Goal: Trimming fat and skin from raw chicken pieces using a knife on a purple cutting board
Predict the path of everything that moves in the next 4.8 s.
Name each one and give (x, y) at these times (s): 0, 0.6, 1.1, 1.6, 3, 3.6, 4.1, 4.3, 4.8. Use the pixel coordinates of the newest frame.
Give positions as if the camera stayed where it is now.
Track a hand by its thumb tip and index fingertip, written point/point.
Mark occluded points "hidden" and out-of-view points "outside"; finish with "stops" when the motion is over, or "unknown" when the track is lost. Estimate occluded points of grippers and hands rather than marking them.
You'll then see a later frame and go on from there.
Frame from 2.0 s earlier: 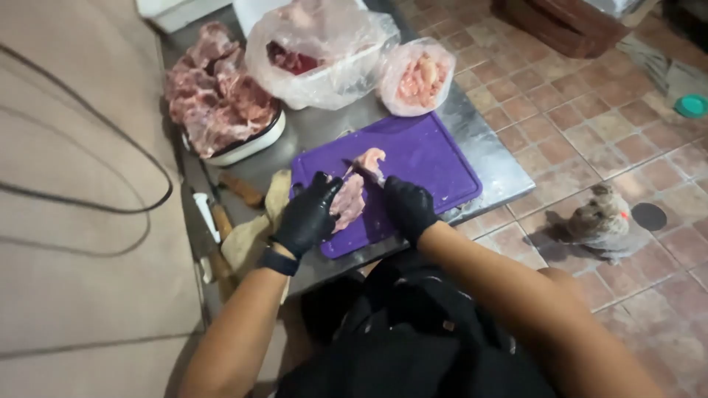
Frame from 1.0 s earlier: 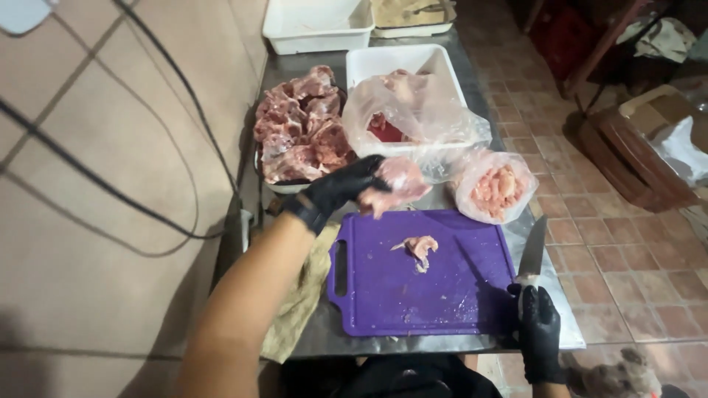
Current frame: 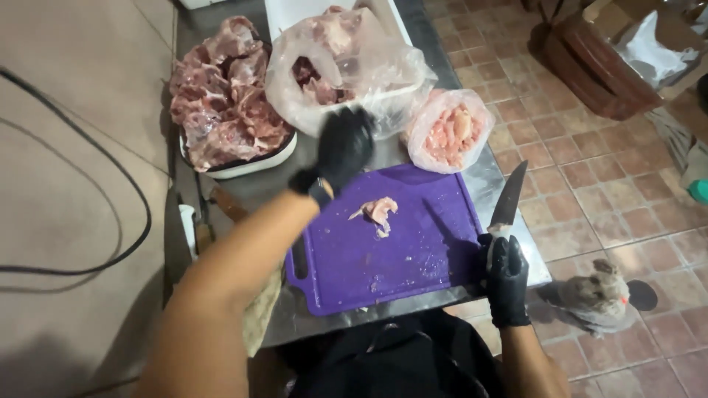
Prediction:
white-handled knife: (503, 216) (507, 219) (511, 221) (509, 227) (451, 251) (408, 257) (401, 261) (397, 287) (415, 271)
curled chicken skin scrap: (379, 211) (310, 158) hidden hidden hidden hidden hidden hidden hidden
large tapered raw chicken piece: hidden hidden hidden hidden (387, 225) (392, 234) (394, 226) (396, 224) (377, 202)
pink chicken fat trimming: hidden hidden hidden hidden hidden hidden hidden (379, 263) (403, 227)
left hand: (369, 127)/(357, 116) (318, 168)/(320, 165) (336, 103)/(340, 104) (364, 84)/(362, 83) (373, 243)/(376, 187) (389, 234)/(390, 219) (393, 225)/(381, 211) (393, 220)/(377, 210) (363, 227)/(363, 214)
right hand: (503, 239)/(512, 235) (507, 242)/(490, 240) (509, 245)/(503, 249) (504, 260)/(506, 249) (464, 277)/(469, 251) (457, 267)/(410, 255) (425, 301)/(416, 268) (410, 319)/(403, 275) (428, 284)/(420, 259)

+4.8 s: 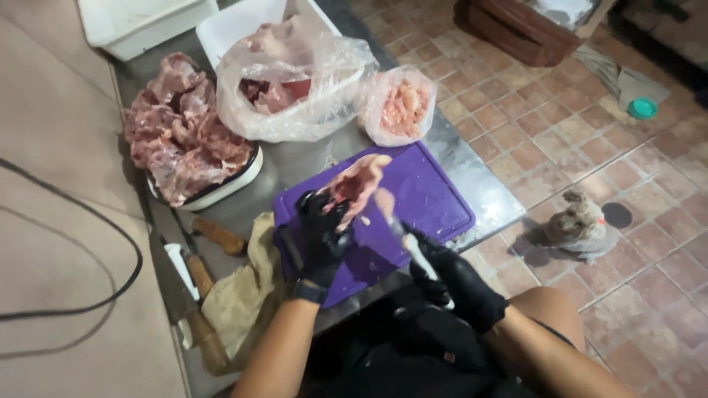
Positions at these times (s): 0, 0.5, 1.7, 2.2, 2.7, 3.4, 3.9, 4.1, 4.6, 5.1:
white-handled knife: (405, 238) (402, 122) (397, 220) (367, 224) (377, 207) (403, 230) (399, 220) (413, 207) (388, 206) (410, 200)
large tapered raw chicken piece: (354, 186) (352, 208) (346, 214) (345, 225) (352, 238) (353, 219) (368, 220) (370, 218) (369, 219) (339, 200)
pink chicken fat trimming: (384, 202) (390, 115) hidden hidden hidden hidden hidden hidden hidden hidden
pale ragged skin scrap: hidden hidden hidden hidden (355, 201) (385, 185) stops
left hand: (348, 212)/(345, 200) (354, 208)/(334, 192) (353, 231)/(320, 203) (346, 239)/(315, 208) (356, 260)/(331, 213) (349, 208)/(345, 191) (363, 230)/(358, 221) (362, 230)/(357, 220) (360, 232)/(357, 222) (334, 199)/(326, 191)
right hand: (419, 244)/(407, 226) (404, 154)/(406, 126) (414, 237)/(406, 215) (392, 248)/(380, 224) (395, 229)/(385, 199) (423, 245)/(408, 217) (426, 232)/(408, 211) (441, 227)/(419, 202) (423, 228)/(400, 201) (432, 220)/(421, 195)

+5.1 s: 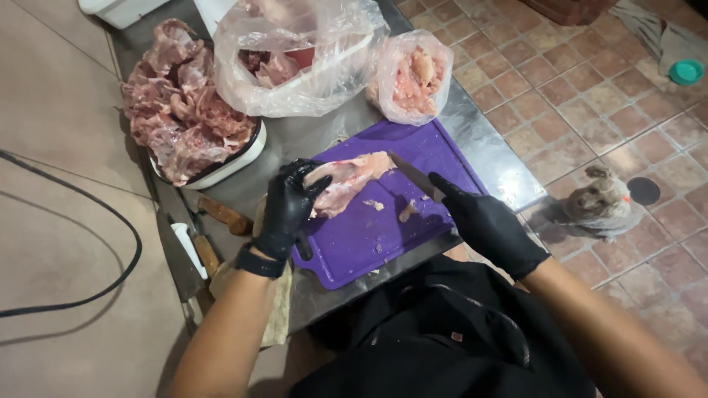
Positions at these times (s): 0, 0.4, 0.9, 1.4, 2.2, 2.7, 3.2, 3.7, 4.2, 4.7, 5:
white-handled knife: (421, 181) (396, 198) (386, 203) (425, 229) (443, 228) (428, 158) (447, 75) (481, 101) (418, 192) (401, 202) (366, 166)
large tapered raw chicken piece: (345, 181) (358, 208) (352, 209) (318, 161) (315, 183) (315, 183) (315, 183) (315, 183) (336, 184) (387, 178) (384, 173)
thin chicken fat strip: hidden (381, 194) (381, 194) (381, 194) (406, 164) (412, 156) hidden hidden hidden hidden hidden
left hand: (340, 180)/(332, 171) (352, 220)/(352, 208) (341, 219)/(341, 206) (319, 182)/(321, 167) (382, 171)/(395, 151) (412, 155)/(415, 148) (450, 109)/(440, 49) (431, 118)/(406, 72) (322, 185)/(303, 166) (369, 182)/(357, 170) (375, 186)/(364, 176)
right hand: (444, 203)/(433, 176) (430, 222)/(408, 197) (423, 232)/(398, 206) (453, 249)/(422, 226) (480, 236)/(463, 223) (446, 163)/(430, 153) (476, 79)/(461, 59) (504, 111)/(503, 105) (444, 209)/(441, 186) (423, 220)/(408, 193) (393, 195)/(376, 167)

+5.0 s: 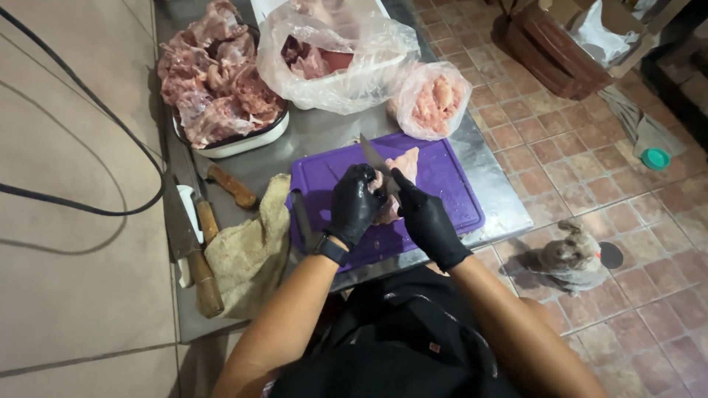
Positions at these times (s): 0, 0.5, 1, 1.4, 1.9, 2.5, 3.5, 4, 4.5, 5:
white-handled knife: (383, 170) (379, 186) (425, 222) (409, 216) (381, 182) (388, 207) (401, 186) (445, 215) (442, 226) (449, 233)
large tapered raw chicken piece: (396, 181) (395, 182) (399, 196) (399, 196) (405, 193) (404, 194) (420, 179) (420, 179) (411, 177) (417, 181)
chicken skin strip: hidden hidden hidden hidden hidden (363, 187) (369, 142) hidden hidden hidden
left hand: (385, 192)/(377, 180) (379, 190)/(372, 181) (379, 183)/(368, 185) (376, 195)/(371, 185) (383, 192)/(374, 189) (380, 190)/(375, 184) (383, 121)/(382, 110) (426, 88)/(425, 77) (406, 190)/(399, 166) (407, 206)/(402, 182)
right hand: (403, 201)/(392, 173) (404, 214)/(392, 186) (452, 236)/(443, 218) (428, 234)/(420, 207) (398, 216)/(391, 186) (404, 219)/(390, 192) (421, 199)/(413, 190) (472, 239)/(463, 214) (460, 257)/(456, 224) (470, 269)/(467, 236)

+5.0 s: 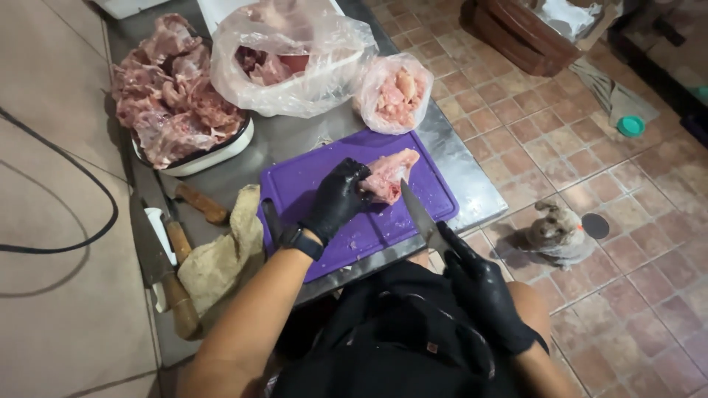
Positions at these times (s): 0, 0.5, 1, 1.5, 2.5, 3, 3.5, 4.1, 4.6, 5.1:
white-handled knife: (424, 224) (398, 205) (390, 205) (376, 188) (399, 218) (465, 221) (406, 229) (384, 212) (370, 224) (360, 227)
large tapered raw chicken piece: (387, 176) (391, 173) (392, 169) (388, 167) (384, 174) (378, 183) (365, 199) (369, 196) (363, 187) (357, 185)
left hand: (380, 201)/(372, 179) (386, 205)/(374, 185) (381, 195)/(373, 180) (380, 194)/(372, 179) (411, 98)/(412, 91) (365, 171)/(382, 169) (353, 206)/(347, 193) (359, 174)/(367, 167) (336, 165)/(366, 155) (329, 149)/(347, 145)
right hand: (447, 258)/(441, 226) (411, 230)/(405, 197) (401, 222)/(398, 194) (384, 219)/(383, 199) (419, 231)/(406, 210) (481, 241)/(471, 248) (434, 274)/(422, 231) (399, 262)/(390, 223) (385, 279)/(377, 234) (376, 251)/(371, 229)

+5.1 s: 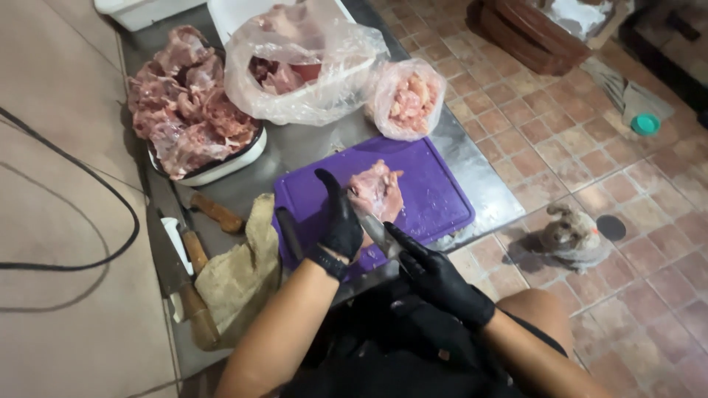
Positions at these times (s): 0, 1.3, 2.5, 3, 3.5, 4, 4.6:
white-handled knife: (379, 235) (424, 226) (391, 216) (412, 204) (395, 244) (442, 155) (433, 144)
large tapered raw chicken piece: (376, 193) (363, 195) (354, 184) (330, 191) (316, 179) stops
oblong chicken sliver: hidden hidden hidden (397, 171) (376, 220) (431, 127) hidden
left hand: (345, 157)/(364, 152) (364, 190)/(351, 183) (351, 184)/(348, 180) (324, 190)/(319, 188) (346, 213)/(349, 209) (416, 134)/(417, 120) (409, 117)/(406, 99)
right hand: (397, 259)/(390, 236) (456, 242)/(437, 210) (406, 221)/(388, 205) (428, 217)/(417, 195) (408, 257)/(399, 232) (453, 170)/(449, 150) (448, 150)/(440, 136)

